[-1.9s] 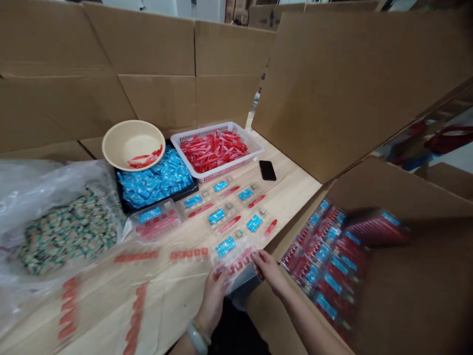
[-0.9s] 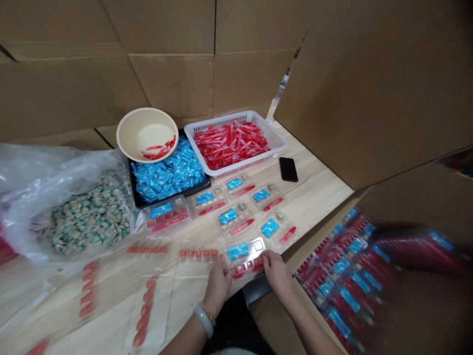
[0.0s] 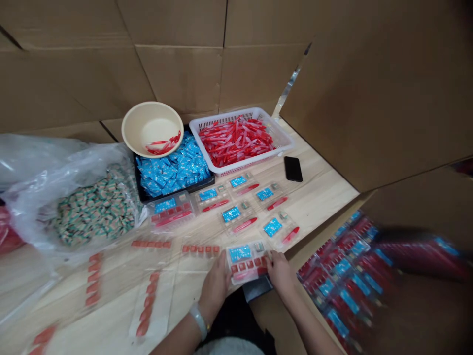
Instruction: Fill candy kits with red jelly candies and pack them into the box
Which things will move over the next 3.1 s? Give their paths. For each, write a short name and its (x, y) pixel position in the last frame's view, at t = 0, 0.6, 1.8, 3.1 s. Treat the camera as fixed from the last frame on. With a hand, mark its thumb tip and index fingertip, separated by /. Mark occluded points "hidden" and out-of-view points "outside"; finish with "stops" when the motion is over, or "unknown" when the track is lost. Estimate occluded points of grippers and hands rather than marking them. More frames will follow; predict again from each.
clear lid with red jelly strip: (201, 253) (210, 251) (239, 222) (239, 222)
clear lid with red jelly strip: (152, 247) (152, 247) (153, 249) (212, 201)
left hand: (226, 273)/(227, 255) (195, 263)/(198, 263) (137, 256)/(136, 251) (213, 211)/(214, 199)
right hand: (268, 257)/(269, 255) (217, 253)/(213, 254) (168, 258)/(166, 257) (222, 182)/(222, 182)

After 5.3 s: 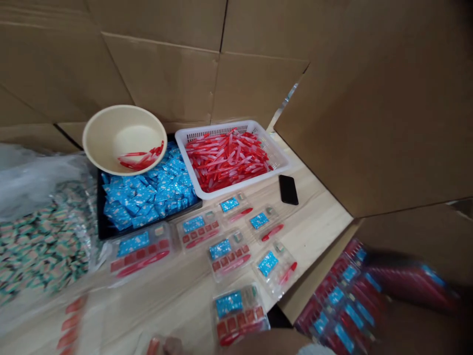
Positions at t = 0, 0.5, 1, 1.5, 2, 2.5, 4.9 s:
clear lid with red jelly strip: hidden (205, 308) (281, 269) stops
clear lid with red jelly strip: (72, 325) (72, 325) (72, 325) (72, 325) (105, 347) outside (275, 231)

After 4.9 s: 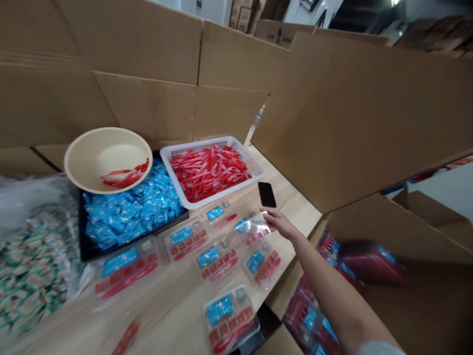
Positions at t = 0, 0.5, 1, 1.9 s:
clear lid with red jelly strip: (127, 337) (117, 345) (107, 353) (220, 241)
right hand: (262, 215)/(258, 211) (257, 213)/(258, 207) (168, 316)/(160, 315) (235, 222)/(233, 222)

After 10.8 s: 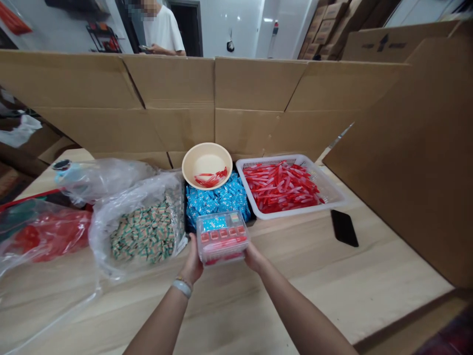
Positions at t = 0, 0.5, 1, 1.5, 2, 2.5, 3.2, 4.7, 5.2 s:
stack of clear candy kits: (222, 238) (223, 240) (221, 244) (224, 247) (221, 246) (223, 252) (216, 259) outside outside
left hand: (194, 233)/(215, 232) (209, 228)/(212, 220) (211, 239)/(204, 228) (227, 234)/(232, 213) (227, 237)/(232, 240) (236, 221)/(240, 248) (212, 232)/(225, 251) outside unknown
right hand: (236, 234)/(227, 236) (241, 228)/(237, 224) (240, 236)/(239, 225) (258, 237)/(262, 231) (234, 253)/(251, 249) (240, 253)/(237, 244) (235, 255)/(235, 246) unknown

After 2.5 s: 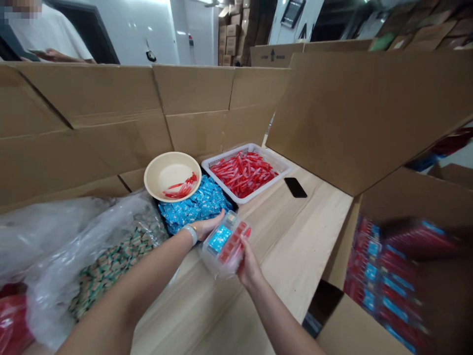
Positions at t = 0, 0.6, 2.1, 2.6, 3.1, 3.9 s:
stack of clear candy kits: (225, 244) (223, 252) (353, 306) (374, 278) (456, 234) (414, 208)
left hand: (226, 211)/(238, 233) (211, 228)/(228, 240) (357, 309)/(345, 299) unknown

